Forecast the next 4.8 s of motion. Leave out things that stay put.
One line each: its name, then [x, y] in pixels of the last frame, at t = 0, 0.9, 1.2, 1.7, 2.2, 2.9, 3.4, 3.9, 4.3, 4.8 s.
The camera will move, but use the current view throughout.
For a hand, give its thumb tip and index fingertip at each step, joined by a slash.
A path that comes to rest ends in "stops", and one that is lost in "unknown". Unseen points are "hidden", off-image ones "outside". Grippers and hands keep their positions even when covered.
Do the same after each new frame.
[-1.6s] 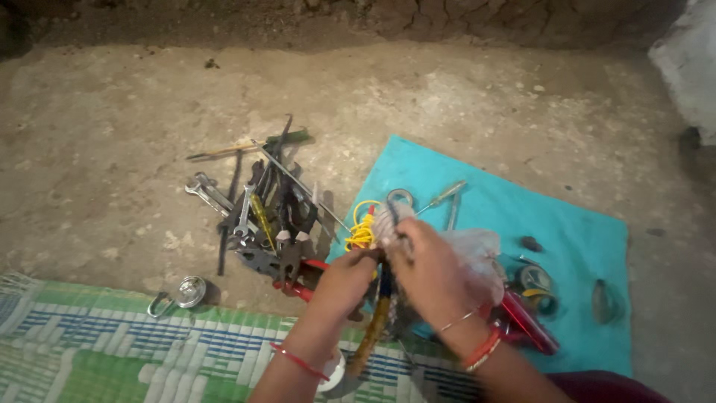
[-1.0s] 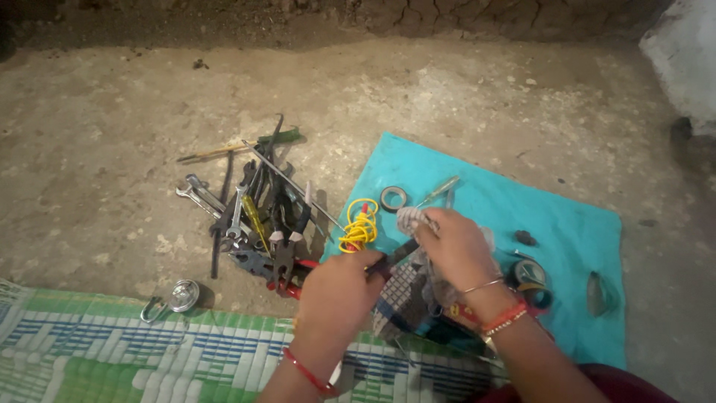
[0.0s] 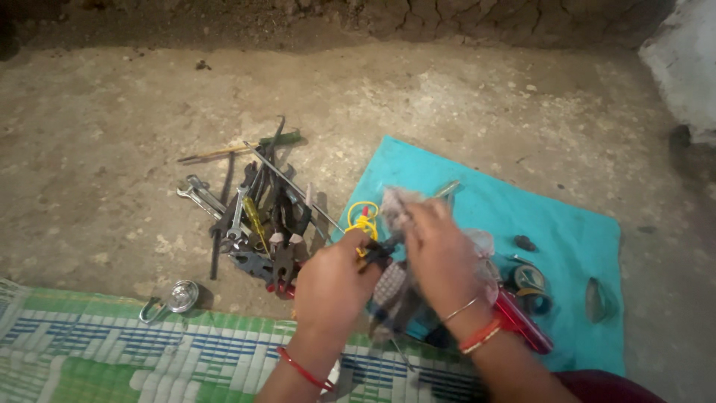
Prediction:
yellow-handled pliers: [371, 256] [349, 248] [352, 255] [336, 266] [338, 266] [341, 268] [339, 263] [333, 259] stops
checkered cloth rag: [396, 263] [414, 265] [416, 277] [410, 261] [434, 254] [395, 274] [402, 275] [393, 279] [400, 281] [394, 280]
left hand: [380, 265]/[366, 246] [360, 264]/[366, 258] [370, 266]/[368, 249] [349, 283]/[336, 255] [357, 281]/[335, 260] [358, 275]/[342, 260] [353, 271]/[342, 250] [349, 273]/[344, 247] [337, 261]/[338, 247] [335, 263]/[333, 252]
right hand: [407, 225]/[405, 205] [428, 219]/[433, 208] [414, 224]/[411, 238] [400, 229]/[417, 232] [443, 197]/[458, 197] [392, 230]/[397, 215] [406, 228]/[407, 216] [392, 237]/[392, 224] [398, 234]/[398, 226] [390, 244]/[387, 227]

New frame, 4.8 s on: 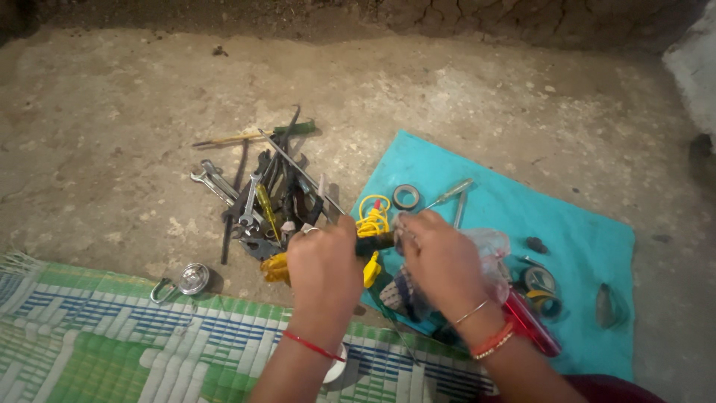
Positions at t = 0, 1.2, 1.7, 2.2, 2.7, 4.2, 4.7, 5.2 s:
yellow-handled pliers: [345, 251] [411, 288] [400, 278] [370, 265] [383, 247] [336, 231] [382, 248] [344, 243]
checkered cloth rag: [405, 274] [442, 244] [447, 233] [401, 262] [403, 256] [369, 292] [408, 265] [379, 263]
left hand: [347, 254]/[345, 243] [410, 259]/[414, 275] [389, 222]/[432, 265] [346, 211]/[400, 227] [351, 206]/[407, 219] [302, 201]/[343, 192] [368, 201]/[405, 233] [327, 205]/[354, 211]
right hand: [404, 238]/[400, 221] [439, 203]/[429, 206] [460, 192]/[452, 189] [380, 238]/[381, 229] [392, 224]/[393, 210] [350, 286]/[338, 273] [408, 222]/[403, 203] [362, 255]/[364, 237]

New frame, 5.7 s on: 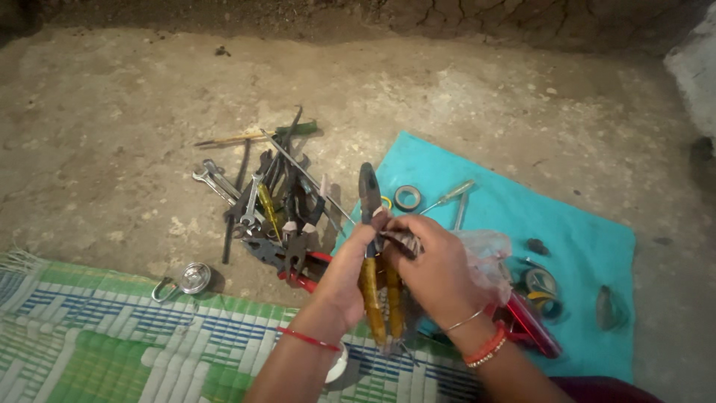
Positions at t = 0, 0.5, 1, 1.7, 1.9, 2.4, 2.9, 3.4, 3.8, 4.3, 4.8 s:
yellow-handled pliers: [377, 253] [372, 257] [380, 258] [374, 258] [356, 256] [364, 267] [320, 253] [374, 273] [380, 279] stops
checkered cloth rag: [406, 257] [410, 280] [410, 260] [406, 270] [399, 289] [396, 283] [397, 305] [407, 272] [411, 278] [411, 285] [411, 290]
left hand: [370, 224]/[390, 216] [360, 225]/[383, 224] [372, 230]/[391, 215] [356, 226]/[381, 225] [331, 226]/[357, 223] [348, 234]/[357, 223] [294, 233]/[310, 232] [361, 236]/[386, 244] [346, 208]/[380, 252] [358, 212]/[375, 254] [347, 212]/[382, 271]
right hand: [384, 248]/[390, 223] [390, 269]/[388, 252] [398, 235]/[398, 226] [388, 238]/[384, 231] [375, 262]/[370, 242] [373, 251]/[377, 243] [372, 296]/[367, 279] [387, 238]/[395, 223] [388, 241]/[392, 226] [394, 248]/[390, 233] [388, 247]/[389, 232]

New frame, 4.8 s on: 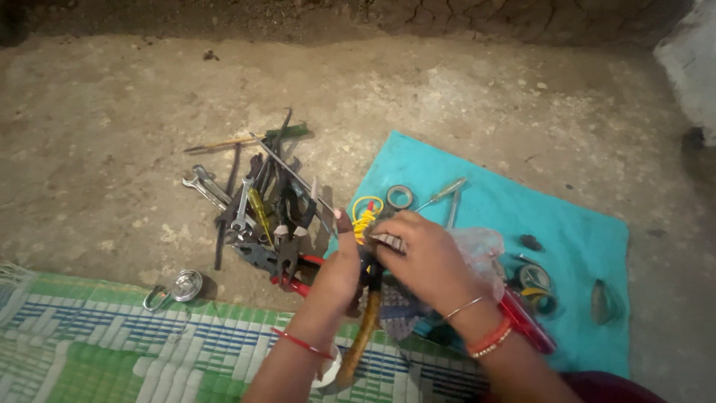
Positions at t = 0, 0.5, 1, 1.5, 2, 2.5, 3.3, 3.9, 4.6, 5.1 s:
yellow-handled pliers: [373, 285] [381, 260] [341, 240] [356, 217] [336, 231] [312, 233] [308, 240] [288, 231] [327, 240] [352, 257]
checkered cloth rag: [399, 291] [426, 273] [416, 280] [415, 296] [399, 305] [371, 301] [386, 307] [380, 310] [383, 316] [384, 302]
left hand: [334, 215]/[372, 273] [381, 277]/[383, 259] [367, 258]/[375, 240] [357, 229]/[359, 220] [324, 205]/[354, 198] [306, 221]/[326, 218] [294, 223]/[316, 212] [276, 217]/[292, 212] [316, 218]/[336, 222] [331, 223]/[352, 235]
right hand: [376, 249]/[377, 234] [430, 202]/[439, 196] [424, 220]/[428, 215] [385, 272]/[379, 270] [360, 286]/[372, 293] [355, 276]/[353, 268] [365, 291]/[366, 280] [356, 290]/[357, 273] [345, 295]/[342, 277] [353, 264]/[357, 248]

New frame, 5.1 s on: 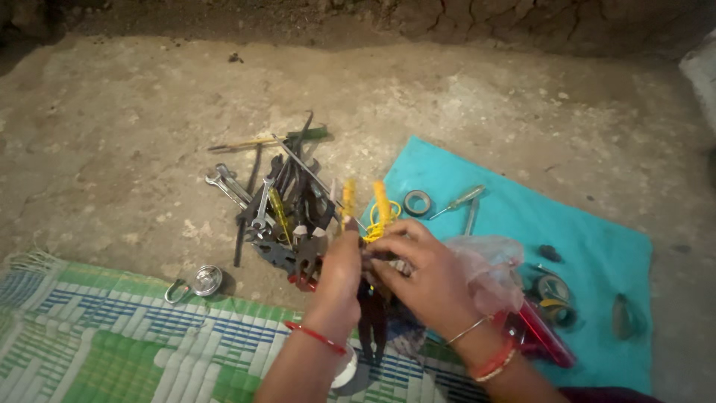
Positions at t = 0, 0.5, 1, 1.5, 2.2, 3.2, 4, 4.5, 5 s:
yellow-handled pliers: [369, 257] [386, 267] [394, 262] [386, 266] [387, 265] [333, 254] [268, 252] outside outside
checkered cloth rag: [403, 302] [418, 290] [421, 293] [409, 301] [432, 286] [471, 256] [568, 231] [551, 286] [534, 343]
shiny red cylindrical case: [545, 335] [545, 335] [545, 335] [545, 335] [545, 335] [545, 335] [545, 335] [545, 335] [501, 357]
left hand: [349, 223]/[369, 235] [363, 236]/[389, 248] [361, 211]/[389, 271] [401, 271]/[380, 257] [414, 284]/[384, 254] [334, 230]/[341, 230] [313, 203]/[300, 187] [407, 296]/[390, 249] [414, 351]/[417, 320]
right hand: [374, 264]/[377, 248] [403, 229]/[407, 218] [420, 220]/[427, 209] [388, 241]/[387, 227] [440, 214]/[432, 218] [512, 197]/[503, 194] [674, 187]/[675, 181] [522, 313]/[528, 295] [510, 335]/[521, 323]

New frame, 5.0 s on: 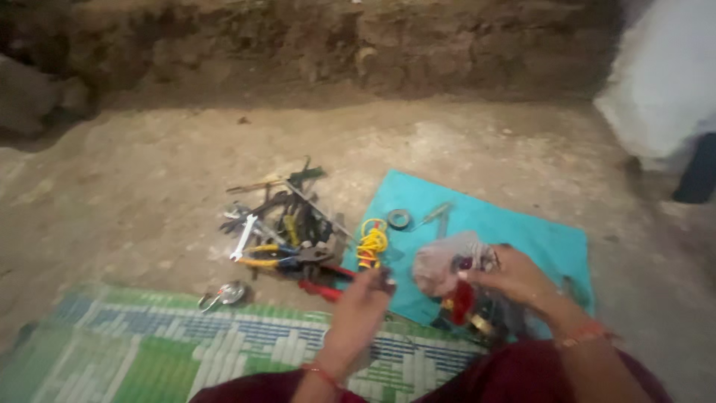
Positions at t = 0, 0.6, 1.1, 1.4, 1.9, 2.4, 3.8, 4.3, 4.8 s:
checkered cloth rag: [487, 285] [437, 295] [434, 295] [421, 269] [450, 296] [421, 264] [439, 281] [448, 295] [422, 279]
shiny red cylindrical case: [462, 300] [374, 287] [366, 256] [377, 267] [373, 246] [379, 264] [372, 249] [365, 245] [382, 263]
left hand: [389, 284]/[392, 263] [365, 252]/[389, 259] [329, 230]/[375, 242] [348, 229]/[396, 249] [358, 228]/[379, 233] [349, 226]/[395, 239] [357, 237]/[384, 238] [349, 233]/[368, 238] [363, 237]/[393, 247]
right hand: [468, 280]/[477, 272] [388, 290]/[381, 266] [367, 293]/[371, 266] [396, 247]/[399, 231] [373, 284]/[374, 272] [397, 242]/[404, 232] [388, 265]/[383, 248] [375, 289]/[369, 271] [407, 242]/[408, 226]

